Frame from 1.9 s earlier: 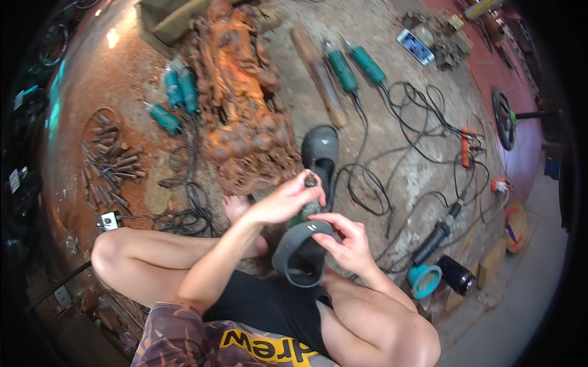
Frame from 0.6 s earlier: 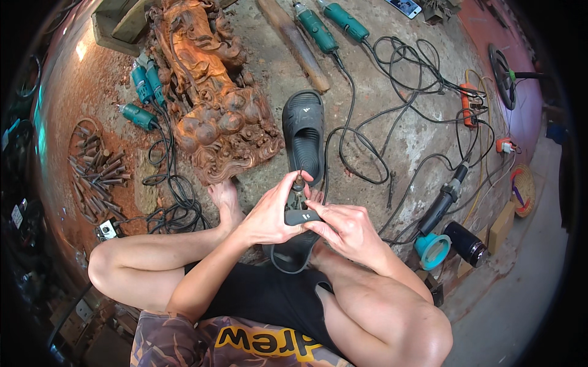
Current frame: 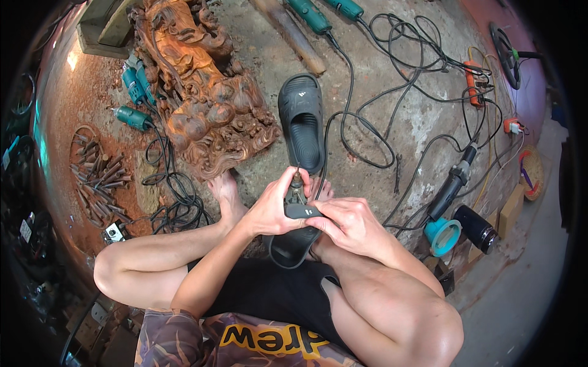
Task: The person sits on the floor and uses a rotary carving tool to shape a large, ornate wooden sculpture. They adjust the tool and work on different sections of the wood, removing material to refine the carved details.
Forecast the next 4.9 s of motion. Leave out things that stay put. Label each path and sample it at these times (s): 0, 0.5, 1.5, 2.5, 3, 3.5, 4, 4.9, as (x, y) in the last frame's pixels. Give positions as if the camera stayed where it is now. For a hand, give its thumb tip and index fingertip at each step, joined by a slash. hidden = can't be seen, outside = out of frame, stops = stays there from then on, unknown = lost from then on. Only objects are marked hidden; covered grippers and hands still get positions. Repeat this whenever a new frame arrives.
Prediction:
small metal wrench: (398, 173) (398, 173) (398, 173) (345, 178) (319, 178) (330, 168) (350, 169) (311, 173)
left hand: (316, 223)/(305, 185) (317, 229)/(309, 189) (311, 221)/(300, 195) (309, 222)/(303, 196) (312, 230)/(310, 198) (311, 229)/(308, 200) (309, 223)/(304, 197) (310, 227)/(310, 192)
right hand: (312, 224)/(311, 209) (309, 229)/(310, 212) (306, 224)/(302, 210) (356, 185)/(350, 173) (328, 181)/(318, 175) (336, 172)/(334, 168) (362, 173)/(356, 175) (326, 179)/(315, 170)

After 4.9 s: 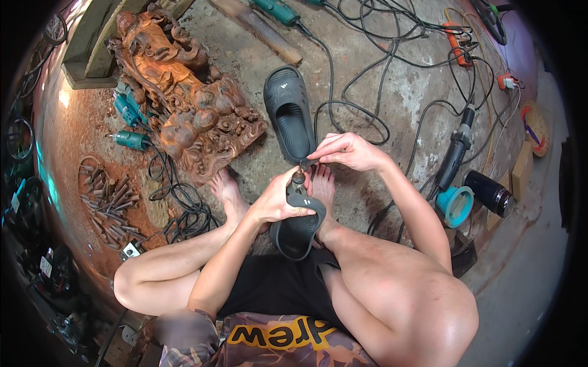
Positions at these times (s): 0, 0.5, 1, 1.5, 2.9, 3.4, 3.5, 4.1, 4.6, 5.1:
dark gray slide sandal: (298, 228) (298, 230) (298, 231) (299, 231) (316, 226) (324, 226) (324, 226) (327, 227) (334, 226) (333, 224)
green rotary carving tool: (297, 186) (298, 188) (298, 189) (297, 189) (321, 174) (311, 189) (309, 192) (298, 207) stops
small metal wrench: (306, 161) (306, 166) (308, 170) (307, 173) (317, 171) (322, 173) (321, 175) (312, 175) (323, 171) (328, 168)
left hand: (313, 214)/(309, 180) (314, 217)/(305, 188) (316, 218)/(305, 190) (319, 216)/(308, 188) (338, 195)/(321, 173) (341, 194)/(325, 169) (341, 193)/(325, 169) (343, 178)/(326, 170) (339, 181)/(330, 170) (343, 184)/(326, 171)
right hand: (321, 164)/(309, 157) (319, 167)/(305, 163) (316, 169)/(308, 163) (319, 172)/(315, 171) (343, 180)/(350, 179) (352, 190)/(356, 186) (348, 190)/(352, 186) (337, 190)/(341, 188) (350, 190)/(351, 185) (354, 180)/(356, 177)

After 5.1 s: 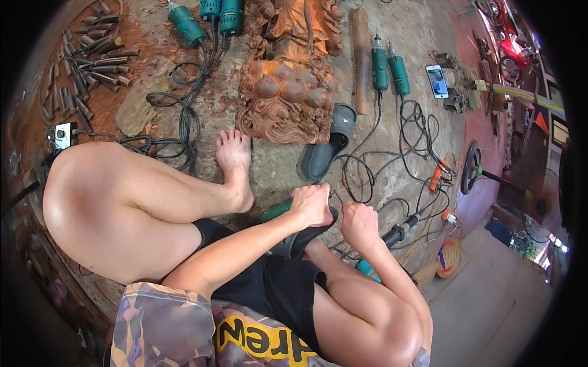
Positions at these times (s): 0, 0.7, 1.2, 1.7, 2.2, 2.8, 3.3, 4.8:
dark gray slide sandal: (299, 239) (285, 228) (283, 227) (282, 227) (281, 227) (288, 216) (283, 219) (282, 214)
green rotary carving tool: (278, 210) (309, 194) (301, 191) (301, 194) (302, 193) (304, 188) (306, 183) (301, 178)
small metal wrench: (337, 197) (322, 188) (347, 183) (331, 186) (335, 182) hidden hidden (348, 182)
left hand: (328, 213)/(318, 196) (318, 218)/(308, 185) (310, 218)/(308, 182) (309, 218)/(313, 188) (310, 219)/(313, 190) (313, 214)/(321, 181) (313, 210)/(319, 175) (305, 203)/(304, 180)
right hand: (346, 215)/(348, 215) (327, 191)/(326, 201) (337, 185)/(334, 185) (310, 183)/(314, 187) (311, 181)/(316, 181) (315, 175)/(322, 167) (310, 173)/(319, 163) (338, 188)/(345, 178)

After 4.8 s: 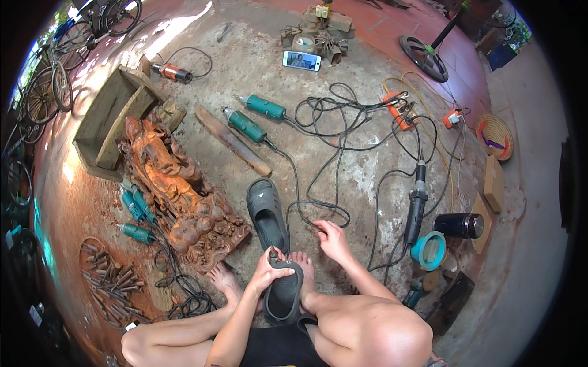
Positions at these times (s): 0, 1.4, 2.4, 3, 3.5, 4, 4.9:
small metal wrench: (313, 226) (339, 232) (338, 236) (278, 253) (286, 253) (287, 253) (309, 226)
left hand: (293, 272)/(280, 257) (298, 273)/(288, 244) (303, 274)/(289, 253) stops
right hand: (316, 233)/(314, 222) (278, 248)/(274, 232) (343, 236)/(345, 231) (293, 261)/(285, 254) (301, 259)/(298, 251) (297, 259)/(294, 252) (299, 239)/(298, 235)

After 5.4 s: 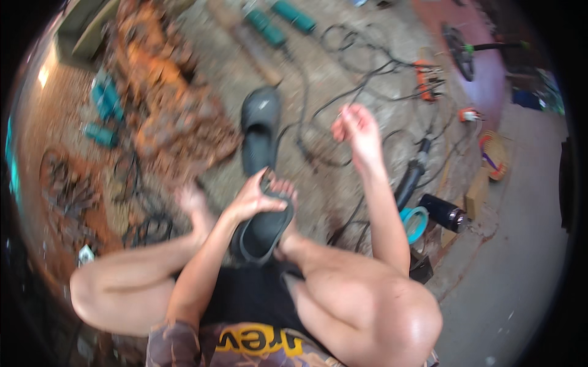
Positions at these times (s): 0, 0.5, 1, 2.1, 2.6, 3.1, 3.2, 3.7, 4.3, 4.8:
dark gray slide sandal: (263, 229) (262, 221) (267, 211) (259, 222) (258, 219) (266, 227) (268, 229) (269, 227) stops
green rotary carving tool: (266, 182) (255, 183) (252, 197) (248, 186) (250, 176) (265, 182) (271, 183) (272, 182) (272, 179) (275, 178)
thin metal carving bit: hidden hidden (377, 8) (391, 165) (357, 160) (293, 152) (279, 164) stops
left hand: (284, 209)/(272, 181) (274, 201)/(259, 184) (273, 210)/(260, 190) (266, 205)/(252, 186) (265, 194)/(255, 175) (285, 208)/(274, 184) (291, 211)/(281, 185) (294, 211)/(284, 172) (294, 206)/(284, 174) (296, 206)/(287, 169)
right hand: (343, 112)/(340, 113) (417, 24)/(418, 28) (383, 10)/(384, 10) (398, 164)/(397, 162) (380, 158)/(380, 161) (307, 145)/(301, 141) (287, 152)/(283, 150) (282, 160)/(279, 159) stops

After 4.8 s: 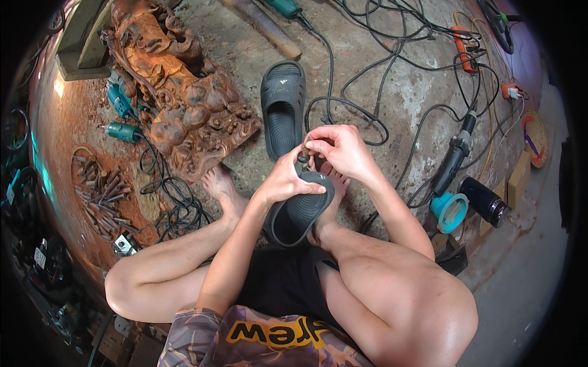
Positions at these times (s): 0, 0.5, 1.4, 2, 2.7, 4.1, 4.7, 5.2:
left hand: (324, 192)/(316, 150) (325, 192)/(315, 148) (317, 182)/(314, 150) (317, 186)/(313, 155) (318, 185)/(313, 154) (317, 186)/(313, 154) (319, 188)/(315, 155) (318, 191)/(313, 160)
right hand: (311, 143)/(309, 141) (310, 144)/(308, 143) (304, 145)/(297, 135) (303, 147)/(298, 143) (300, 148)/(297, 143) (301, 149)/(295, 144) (303, 149)/(299, 146) (314, 145)/(311, 140)

